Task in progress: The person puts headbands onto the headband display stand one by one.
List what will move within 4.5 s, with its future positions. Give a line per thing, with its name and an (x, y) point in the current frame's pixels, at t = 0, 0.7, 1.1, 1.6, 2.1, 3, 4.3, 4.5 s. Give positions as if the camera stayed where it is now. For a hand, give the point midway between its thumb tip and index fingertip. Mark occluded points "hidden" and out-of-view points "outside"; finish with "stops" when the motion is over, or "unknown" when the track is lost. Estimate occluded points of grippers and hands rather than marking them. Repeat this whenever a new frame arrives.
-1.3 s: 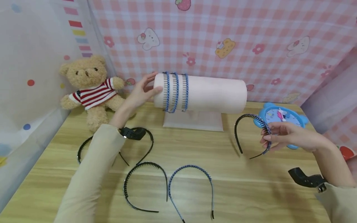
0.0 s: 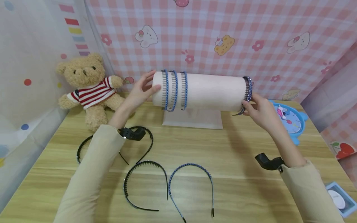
black toothed headband with blue rhinestones: (249, 89) (249, 91) (248, 90) (242, 89) (245, 89) (237, 89) (195, 87) (194, 88)
right hand: (238, 97) (240, 90) (239, 89) (236, 87) (236, 91) (229, 90) (192, 88) (195, 83)

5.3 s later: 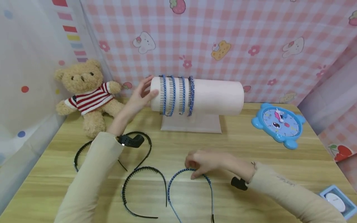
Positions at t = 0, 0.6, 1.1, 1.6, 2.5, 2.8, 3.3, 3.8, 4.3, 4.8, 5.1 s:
thin blue toothed headband: (190, 170) (209, 158) (232, 136) (237, 132) (263, 102) (258, 95) (240, 93) (237, 94) (221, 94) (206, 93) (203, 93)
right hand: (189, 170) (207, 159) (234, 140) (239, 135) (259, 104) (253, 96) (235, 92) (230, 94) (214, 95) (200, 95) (198, 93)

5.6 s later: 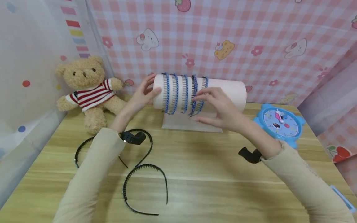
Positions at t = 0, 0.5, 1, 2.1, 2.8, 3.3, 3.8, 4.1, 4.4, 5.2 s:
black toothed headband with blue rhinestones: (139, 167) (139, 167) (149, 166) (225, 132) (260, 111) (250, 93) (247, 92) (246, 93) (239, 94) (217, 93)
right hand: (191, 112) (157, 162) (162, 164) (243, 150) (248, 127) (236, 110) (240, 104) (236, 97) (230, 97) (211, 93)

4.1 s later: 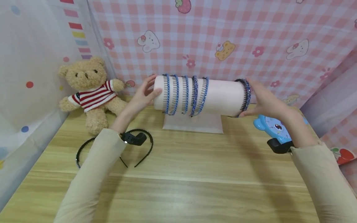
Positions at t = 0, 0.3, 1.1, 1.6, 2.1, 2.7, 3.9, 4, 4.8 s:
black toothed headband with blue rhinestones: (247, 94) (239, 95) (218, 93) (214, 95) stops
black toothed headband with dark stones: (143, 130) (143, 130) (143, 130) (143, 130) (143, 130) (142, 130) (256, 122) (260, 121) (248, 96)
right hand: (237, 98) (231, 97) (211, 94) (212, 92) (167, 136) (145, 132) (250, 129) (252, 125) (241, 97)

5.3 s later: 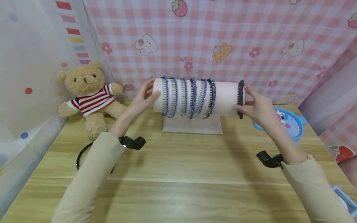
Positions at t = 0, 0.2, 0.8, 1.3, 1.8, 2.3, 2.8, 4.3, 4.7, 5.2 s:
black toothed headband with dark stones: (241, 97) (241, 97) (238, 97) (224, 96) (222, 96) stops
black toothed headband with blue-purple rhinestones: (80, 152) (80, 152) (80, 152) (80, 152) (80, 152) (80, 152) (80, 152) (202, 151) (216, 150) (220, 151)
right hand: (237, 94) (236, 93) (232, 94) (219, 95) (215, 94) (199, 106) (132, 157) (204, 158) (212, 157) (215, 158)

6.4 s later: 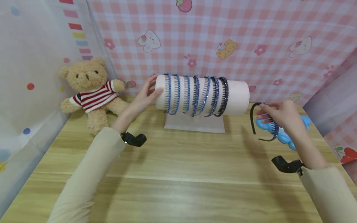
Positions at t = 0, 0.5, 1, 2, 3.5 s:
black toothed headband with blue-purple rhinestones: (273, 118) (251, 102) (253, 96) (242, 95) (236, 95)
right hand: (254, 106) (250, 93) (244, 85) (240, 94) (228, 91)

